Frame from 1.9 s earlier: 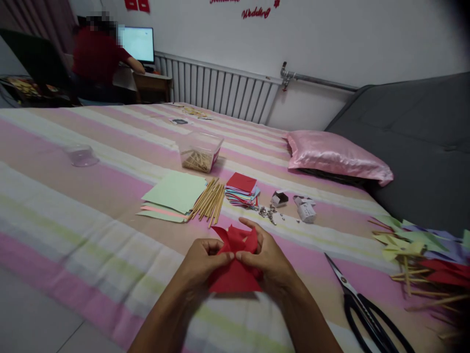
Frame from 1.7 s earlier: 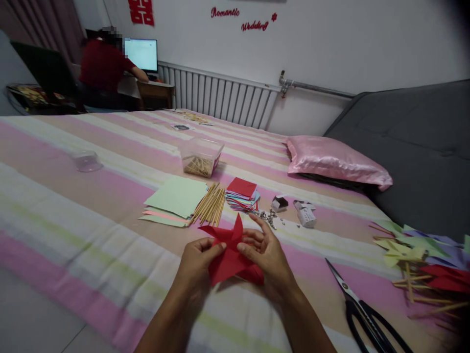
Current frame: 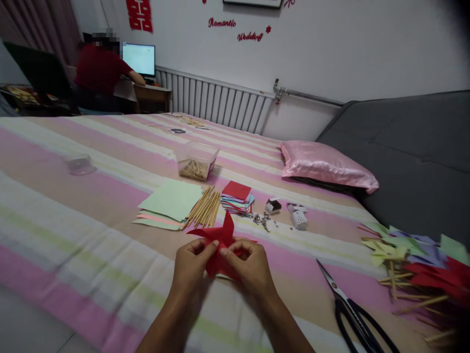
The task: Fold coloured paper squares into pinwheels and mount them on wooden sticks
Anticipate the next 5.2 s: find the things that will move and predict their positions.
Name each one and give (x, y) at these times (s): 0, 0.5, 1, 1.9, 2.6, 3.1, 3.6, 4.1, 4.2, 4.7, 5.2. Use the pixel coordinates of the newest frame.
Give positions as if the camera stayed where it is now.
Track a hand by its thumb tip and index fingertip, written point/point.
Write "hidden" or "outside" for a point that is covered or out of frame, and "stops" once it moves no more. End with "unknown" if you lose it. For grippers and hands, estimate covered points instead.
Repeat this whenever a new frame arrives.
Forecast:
small metal pin: hidden hidden hidden hidden hidden (257, 233) (243, 239) (227, 246) (227, 248) (224, 254) (223, 254)
left hand: (220, 241)/(217, 244) (219, 240)/(214, 241) (223, 241)/(217, 243) (223, 241)/(217, 243) (223, 241)/(218, 243) (222, 240)/(218, 243) (228, 244)/(226, 248) (229, 245)/(224, 252) (230, 247)/(223, 253) (228, 252)/(226, 253) (228, 251)/(226, 250)
right hand: (223, 249)/(225, 253) (269, 233)/(266, 220) (268, 228)/(265, 225) (261, 236)/(255, 233) (262, 239)/(256, 238) (257, 236)/(257, 237) (231, 249)/(226, 251) (231, 246)/(230, 253) (231, 247)/(229, 254) (226, 251)/(226, 258) (226, 249)/(233, 247)

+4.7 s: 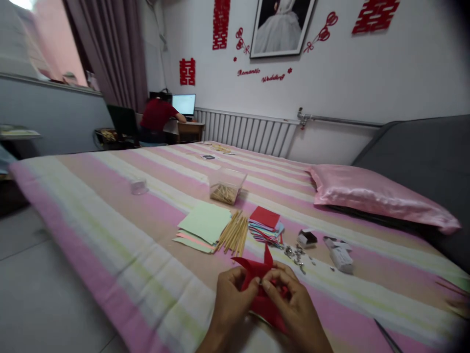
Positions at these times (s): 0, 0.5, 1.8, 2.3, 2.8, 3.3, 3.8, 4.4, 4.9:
red paper pinwheel: (259, 274) (260, 273) (273, 283) (287, 266) (296, 265) (299, 264) (300, 263) (320, 282) (314, 290)
wooden stick: hidden hidden hidden hidden hidden hidden (233, 231) (279, 259) (282, 267)
left hand: (265, 280)/(262, 281) (264, 280)/(262, 278) (268, 286)/(267, 286) (255, 270)/(255, 272) (234, 241)/(233, 242) (235, 238)/(232, 242) (233, 236)/(232, 238) (277, 269)/(276, 273) unknown
right hand: (263, 279)/(263, 287) (264, 277)/(268, 276) (267, 281)/(264, 278) (284, 268)/(282, 262) (295, 263)/(292, 261) (300, 263)/(294, 260) (300, 263)/(294, 260) (323, 277)/(318, 276) (319, 284)/(312, 283)

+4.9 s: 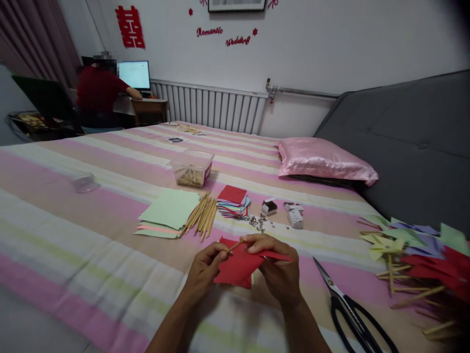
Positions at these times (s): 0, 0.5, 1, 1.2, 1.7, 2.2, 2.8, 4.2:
red paper pinwheel: (250, 259) (245, 259) (244, 259) (243, 259) (243, 257) (245, 263) (248, 264) (240, 228)
wooden stick: (232, 243) (233, 251) (235, 250) (237, 250) (236, 252) (235, 254) (232, 258) (228, 252)
right hand: (254, 253)/(249, 253) (251, 253)/(250, 252) (249, 255)/(249, 252) (248, 253)/(249, 251) (248, 254)/(250, 251) (248, 256)/(248, 257) (248, 259)/(249, 259) (245, 244)/(248, 234)

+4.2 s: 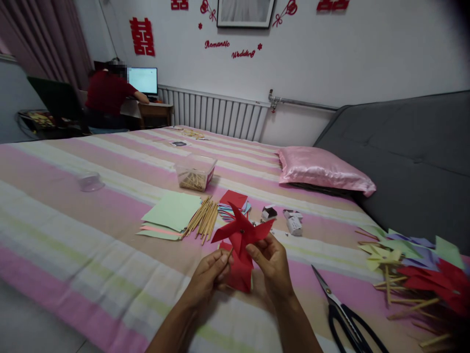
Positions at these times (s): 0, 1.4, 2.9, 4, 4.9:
red paper pinwheel: (243, 231) (244, 234) (248, 240) stops
wooden stick: (231, 254) (234, 256) (238, 264) stops
left hand: (228, 254)/(230, 265) (233, 260)/(235, 269) (237, 267)/(240, 275) stops
right hand: (248, 247)/(250, 237) (248, 236)/(247, 230) (247, 240)/(247, 241) stops

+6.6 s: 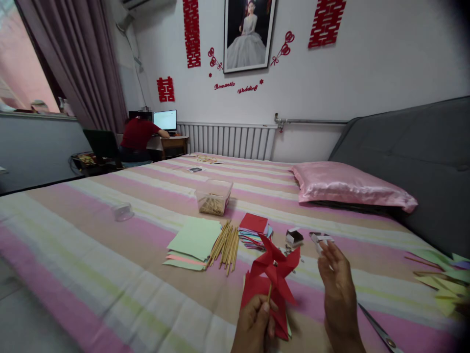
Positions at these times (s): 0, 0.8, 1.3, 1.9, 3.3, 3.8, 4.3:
red paper pinwheel: (275, 264) (275, 270) (273, 266) (272, 262) (295, 270) outside outside
small metal pin: (275, 263) (275, 270) (272, 266) (272, 263) (298, 272) hidden hidden
wooden stick: (269, 291) (267, 300) (267, 296) (266, 295) (282, 318) outside hidden
left hand: (270, 300)/(275, 314) (270, 308)/(275, 320) (268, 305)/(273, 316) (268, 303)/(273, 310) (280, 339)/(278, 318) outside outside

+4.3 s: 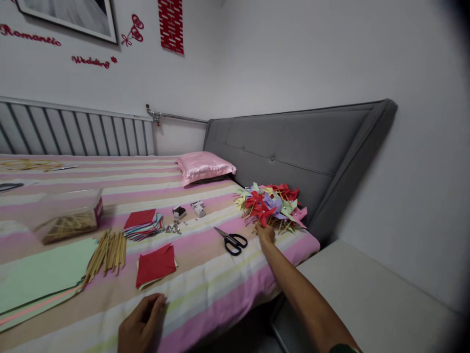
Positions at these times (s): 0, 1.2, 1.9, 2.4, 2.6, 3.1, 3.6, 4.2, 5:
red paper square with slits: (156, 266) (156, 266) (156, 266) (154, 276) (150, 276) (137, 263) (136, 261) (127, 275) (132, 276)
left hand: (165, 299)/(164, 299) (161, 308)/(163, 312) (160, 312)/(162, 315) (159, 313)/(162, 318) (156, 309)/(159, 318) (135, 265)/(117, 263) (137, 263)/(139, 268) (131, 271)/(140, 270) (136, 273)/(143, 269)
right hand: (259, 222)/(262, 221) (249, 244)/(251, 242) (165, 257)/(167, 248) (165, 257)/(166, 255) (163, 254)/(162, 254) (153, 243)/(156, 244) (154, 238)/(154, 235) (149, 273)/(143, 277) (145, 276)/(150, 277)

